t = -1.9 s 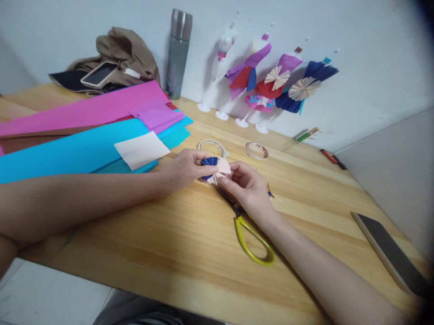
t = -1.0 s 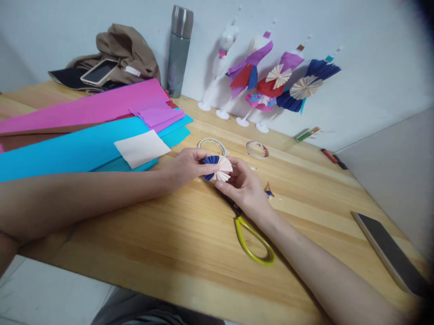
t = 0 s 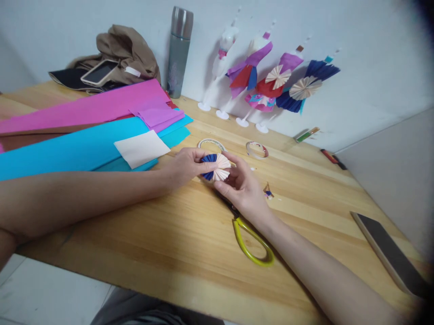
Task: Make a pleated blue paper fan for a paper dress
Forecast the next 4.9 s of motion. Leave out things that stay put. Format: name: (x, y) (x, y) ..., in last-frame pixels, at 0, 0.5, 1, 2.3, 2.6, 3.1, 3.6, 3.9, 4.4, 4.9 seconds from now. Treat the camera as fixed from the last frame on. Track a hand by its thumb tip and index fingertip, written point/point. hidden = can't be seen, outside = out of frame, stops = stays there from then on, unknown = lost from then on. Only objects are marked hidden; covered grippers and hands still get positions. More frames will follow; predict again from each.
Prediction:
blue and cream pleated paper fan: (216, 167) (216, 168) (217, 171) (226, 167) (225, 170) (225, 166) (225, 166) (225, 170) stops
right hand: (212, 180)/(219, 154) (217, 177)/(221, 155) (219, 173)/(223, 176) (226, 172)/(228, 170) (232, 175)/(228, 171) (237, 175)/(226, 168) (224, 175)/(235, 148) (221, 175)/(231, 150) (222, 173)/(230, 151) (220, 174)/(227, 152)

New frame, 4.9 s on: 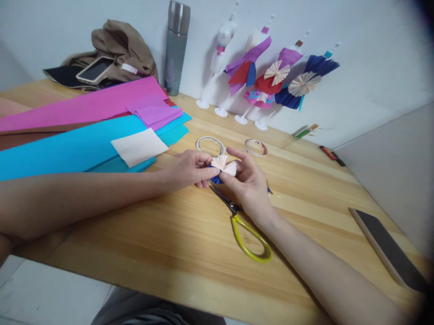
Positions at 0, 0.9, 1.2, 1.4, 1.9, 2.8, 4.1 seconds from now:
blue and cream pleated paper fan: (222, 169) (220, 166) (218, 164) (216, 166) (217, 172) (215, 171) (206, 147)
left hand: (218, 173)/(216, 176) (220, 172)/(214, 175) (218, 168)/(213, 171) (218, 172)/(212, 175) (218, 179)/(214, 181) (217, 178)/(215, 179) (213, 148)/(208, 153)
right hand: (218, 172)/(225, 150) (214, 177)/(223, 148) (216, 174)/(223, 147) (221, 170)/(225, 151) (217, 173)/(221, 175) (218, 170)/(221, 172) (272, 145)/(269, 149)

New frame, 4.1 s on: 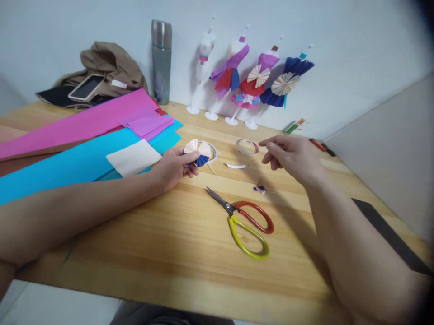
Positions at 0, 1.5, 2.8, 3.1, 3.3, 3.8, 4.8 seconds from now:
blue and cream pleated paper fan: (197, 153) (202, 171) (205, 173) (204, 176) (204, 177) (207, 157) (258, 110)
left hand: (204, 154)/(200, 159) (209, 174)/(201, 179) (213, 174)/(198, 181) unknown
right hand: (261, 146)/(258, 149) (272, 153)/(270, 163) (248, 137)/(243, 141) (245, 137)/(242, 141) (244, 138)/(241, 141) (247, 133)/(244, 134) (287, 91)/(287, 96)

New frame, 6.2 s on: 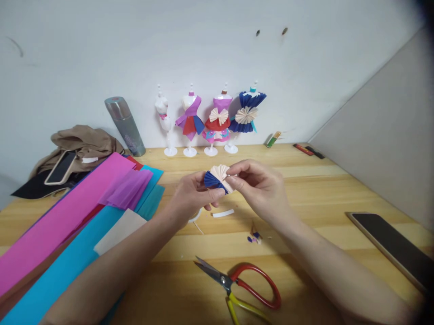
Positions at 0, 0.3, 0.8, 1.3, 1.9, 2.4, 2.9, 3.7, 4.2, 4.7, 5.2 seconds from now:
blue and cream pleated paper fan: (218, 180) (217, 181) (213, 181) (209, 181) (208, 178) (219, 185) (211, 173) (207, 181) stops
left hand: (227, 193)/(221, 187) (222, 189)/(219, 188) (219, 186)/(215, 189) (216, 183)/(210, 189) (213, 182)/(209, 185) (205, 185)/(218, 179) (212, 180)/(208, 160) (214, 178)/(213, 179) (214, 182)/(214, 179) (213, 187)/(216, 180) (212, 188)/(212, 172)
right hand: (224, 176)/(228, 176) (223, 177)/(228, 177) (221, 180)/(225, 182) (220, 181)/(221, 186) (222, 177)/(225, 182) (218, 176)/(225, 178) (220, 178)/(223, 182) (216, 184)/(217, 189) stops

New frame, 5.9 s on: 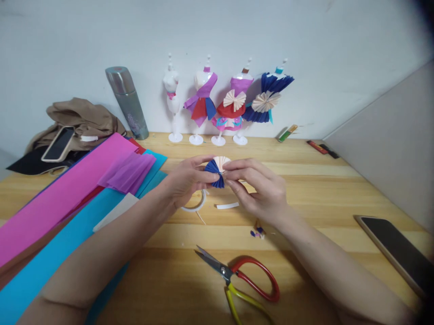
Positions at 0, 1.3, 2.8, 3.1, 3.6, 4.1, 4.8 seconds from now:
blue and cream pleated paper fan: (216, 172) (220, 173) (214, 167) (216, 169) (223, 174) stops
left hand: (224, 177)/(222, 163) (223, 170)/(225, 166) (214, 164)/(213, 164) (218, 167)/(216, 167) (226, 174)/(223, 172) (226, 178)/(223, 175) (223, 178)/(219, 173)
right hand: (229, 179)/(222, 184) (231, 177)/(227, 183) (239, 169)/(239, 173) (224, 180)/(226, 171) (229, 179)/(225, 176) (230, 178)/(229, 172) (230, 174)/(228, 158)

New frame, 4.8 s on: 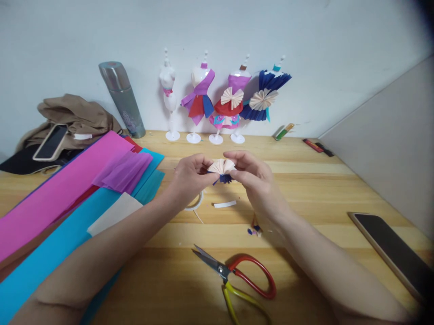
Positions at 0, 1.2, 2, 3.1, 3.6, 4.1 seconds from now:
left hand: (220, 176)/(217, 172) (228, 181)/(224, 170) (217, 152)/(215, 157) (217, 171)/(215, 158) (221, 162)/(217, 157) (224, 176)/(221, 156)
right hand: (227, 172)/(225, 156) (222, 169)/(228, 172) (229, 168)/(231, 171) (226, 166)/(227, 161) (226, 168)/(226, 168) (228, 167)/(227, 168)

